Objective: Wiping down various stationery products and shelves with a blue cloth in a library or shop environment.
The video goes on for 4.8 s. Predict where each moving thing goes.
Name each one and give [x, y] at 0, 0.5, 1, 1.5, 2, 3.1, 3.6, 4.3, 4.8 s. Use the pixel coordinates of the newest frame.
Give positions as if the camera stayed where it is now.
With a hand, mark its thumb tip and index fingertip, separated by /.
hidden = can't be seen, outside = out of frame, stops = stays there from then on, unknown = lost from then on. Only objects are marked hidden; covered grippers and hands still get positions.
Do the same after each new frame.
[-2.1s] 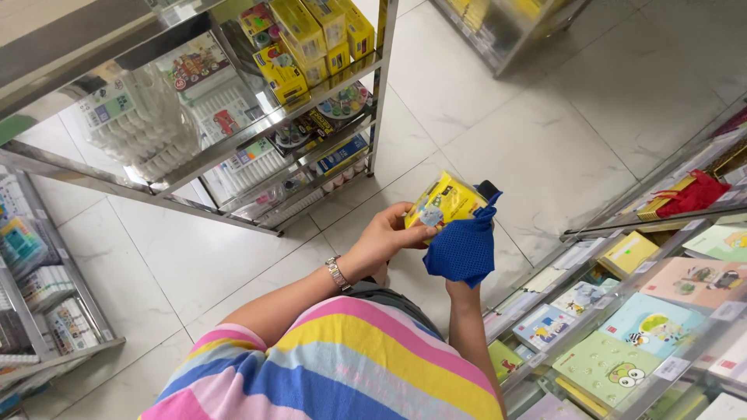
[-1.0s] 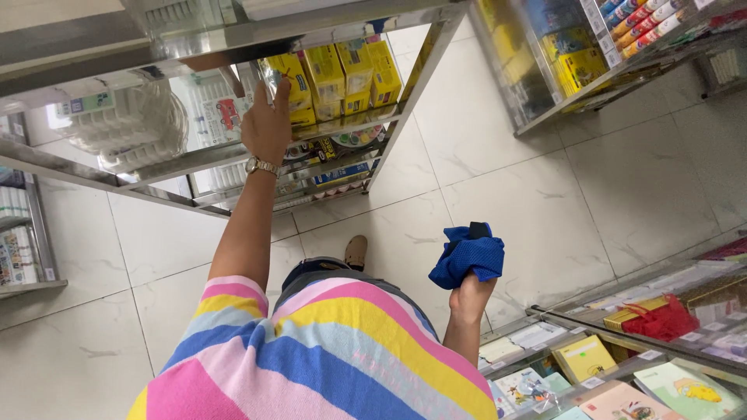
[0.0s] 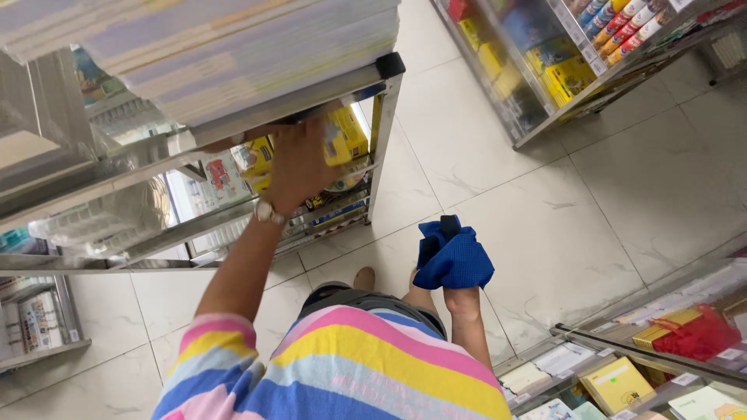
blue cloth: [453, 257] [432, 227] [493, 230] [492, 211] [475, 211] [486, 224] [481, 227] [486, 228] [519, 210]
yellow cardboard box: [335, 138] [424, 203] [460, 221] [474, 231] [398, 194] [349, 124] stops
yellow cardboard box: [289, 146] [289, 146] [289, 146] [289, 146] [289, 146] [289, 146] [294, 151] [485, 189] [535, 186]
left hand: [339, 163]/[325, 110] [407, 253]/[443, 197] [473, 258]/[450, 168] [475, 259]/[470, 186] [407, 225]/[381, 159] [329, 158]/[300, 132] [302, 160]/[287, 141] [466, 229]/[461, 152] [496, 225]/[513, 147]
right hand: [461, 258]/[457, 245] [418, 222]/[420, 177] [480, 205]/[452, 171] [493, 203]/[465, 191] [487, 197]/[463, 200] [489, 212]/[477, 202] [485, 216]/[471, 205] [471, 210]/[453, 190] [495, 190]/[502, 158]

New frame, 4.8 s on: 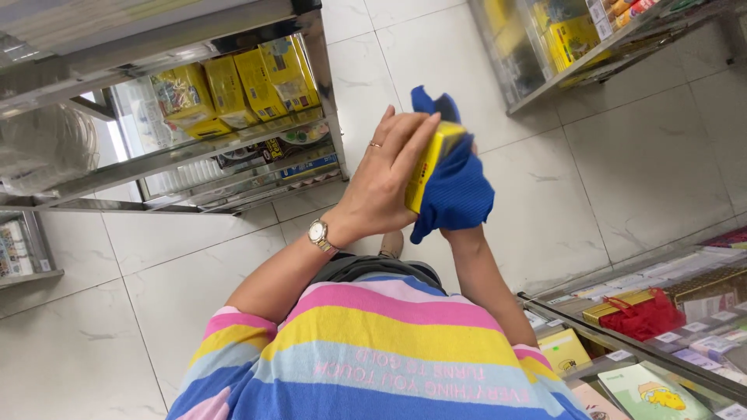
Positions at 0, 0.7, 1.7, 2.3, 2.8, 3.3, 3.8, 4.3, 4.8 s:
blue cloth: [454, 187] [431, 193] [435, 199] [449, 203] [496, 178] [525, 134] [527, 34] outside outside
yellow cardboard box: [431, 166] [404, 187] [247, 75] [262, 76] [262, 76] [262, 76] hidden hidden hidden
left hand: [422, 201]/[437, 117] [391, 212]/[424, 159] [294, 109]/[264, 55] [266, 103]/[244, 69] [398, 177]/[399, 142] [491, 156]/[493, 133] [503, 37]/[504, 31] outside outside
right hand: [430, 162]/[445, 127] [411, 173]/[421, 147] [431, 193]/[437, 169] [450, 198]/[454, 174] [511, 164]/[508, 142] [515, 145]/[567, 91] [533, 67]/outside outside outside

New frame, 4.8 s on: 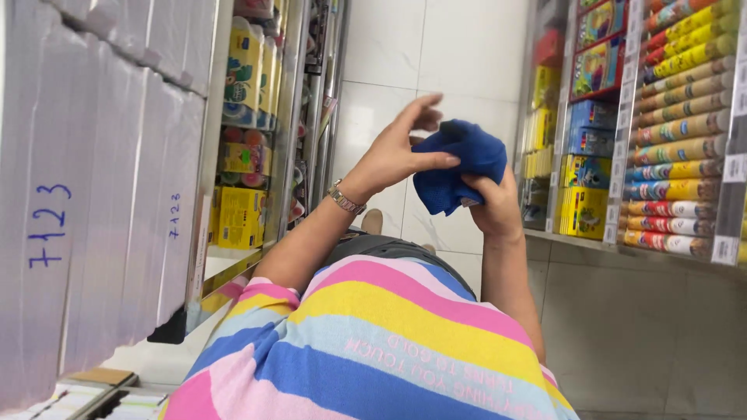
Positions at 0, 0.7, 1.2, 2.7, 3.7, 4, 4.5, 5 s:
blue cloth: [459, 163] [440, 119] [454, 108] [455, 50] [472, 96] [478, 123] [489, 96] [478, 102]
paint set with yellow parrot sleeve: [242, 72] [244, 75] [251, 78] [448, 118] [463, 91] [449, 98] [236, 78] [224, 74]
left hand: [453, 162]/[440, 97] [226, 113]/[240, 113] [270, 110]/[258, 104] [461, 137]/[430, 97] [448, 125]/[436, 113] [436, 136]/[417, 118] [242, 111]/[205, 116] [206, 103]/[210, 99]
right hand: [468, 176]/[469, 149] [452, 121]/[442, 101] [469, 103]/[454, 90] [453, 87]/[446, 55] [492, 66]/[448, 67] [479, 72]/[450, 74] [511, 67]/[480, 72] [499, 74]/[469, 81]

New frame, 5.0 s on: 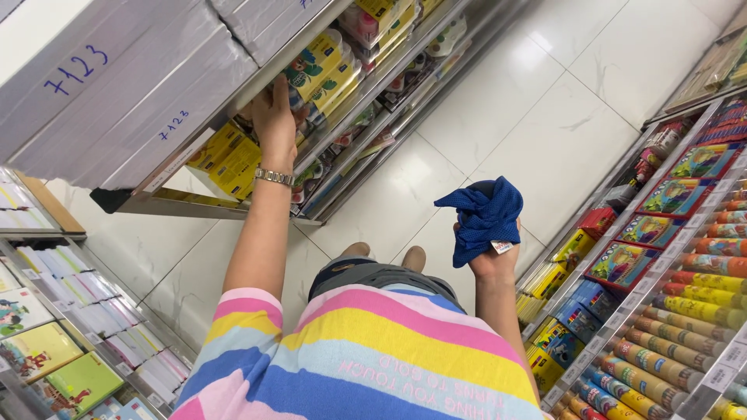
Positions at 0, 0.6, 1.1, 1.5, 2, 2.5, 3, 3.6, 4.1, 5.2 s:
blue cloth: [483, 218] [499, 222] [511, 235] [492, 208] [517, 217] [531, 207] [555, 207] [562, 224] [583, 203] [570, 124]
paint set with yellow parrot sleeve: [371, 15] outside outside [501, 147] [519, 197] [504, 215] [531, 227] [542, 218] [394, 10] outside
left hand: [279, 78]/[287, 77] [401, 41]/outside [382, 23]/outside [490, 179]/[467, 132] [498, 230]/[487, 180] [494, 231]/[501, 189] [519, 243]/[520, 181] [514, 241]/[524, 182] [390, 38]/outside outside
right hand: [513, 209]/[486, 197] [529, 212]/[501, 198] [550, 227]/[524, 209] [525, 192]/[500, 172] [543, 200]/[519, 177] [522, 222]/[536, 191] [544, 216]/[559, 190] [578, 207]/[556, 203] [614, 184]/[587, 182] [596, 98]/[571, 102]

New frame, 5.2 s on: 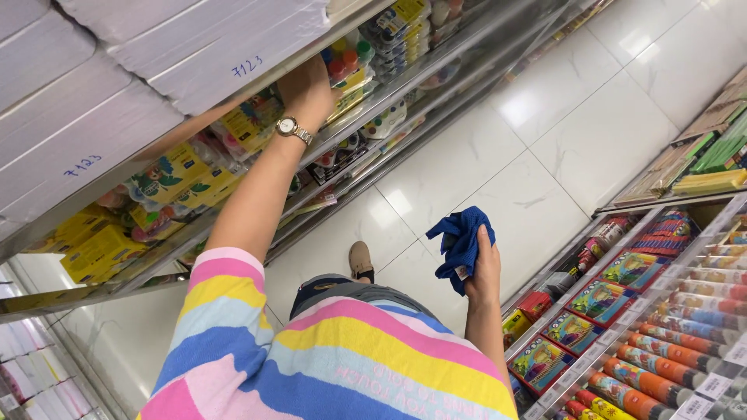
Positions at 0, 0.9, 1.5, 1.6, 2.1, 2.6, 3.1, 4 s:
blue cloth: [461, 245] [440, 179] [490, 179] [483, 181] [449, 209] [517, 198] [498, 201] [525, 202]
clear pack of eight paint pots: [343, 61] [416, 198] [451, 187] [450, 184] [450, 175] [372, 82] [340, 62] [338, 64]
left hand: [342, 92]/[316, 53] [412, 218]/[408, 177] [436, 219]/[420, 173] [439, 218]/[422, 172] [430, 211]/[423, 166] [362, 115]/[345, 80] [326, 87]/[309, 51] [387, 28]/[378, 19]
right hand: [484, 227]/[467, 223] [432, 188]/[445, 156] [503, 166]/[491, 152] [492, 174]/[476, 153] [469, 187]/[449, 171] [550, 185]/[526, 171] [521, 187]/[503, 179] [546, 191]/[533, 185]

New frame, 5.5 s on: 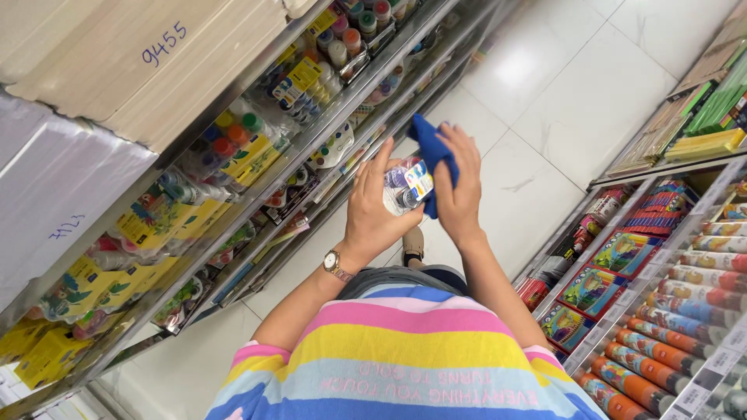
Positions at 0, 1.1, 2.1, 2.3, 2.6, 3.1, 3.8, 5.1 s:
blue cloth: [434, 160] [459, 206] [452, 210] [456, 208] [456, 208] [468, 201] [474, 188] [520, 133]
small paint set with yellow and white label: [409, 187] [450, 184] [295, 71] stops
paint bottle pack with yellow and pink label: [335, 35] [335, 35] [335, 35] [335, 35] [335, 35] [333, 36] [346, 30] [467, 144]
left hand: [421, 207]/[387, 140] [439, 218]/[426, 173] [297, 101]/[265, 62] [296, 100]/[267, 65] [318, 93]/[289, 74] [331, 42]/[355, 63] [341, 24]/[353, 24] [456, 186]/[446, 170]
right hand: [437, 168]/[437, 137] [481, 179]/[456, 162] [472, 188]/[454, 187] [473, 186]/[454, 187] [475, 185]/[455, 186] [487, 179]/[469, 178] [493, 163]/[474, 164] [552, 111]/[521, 102]

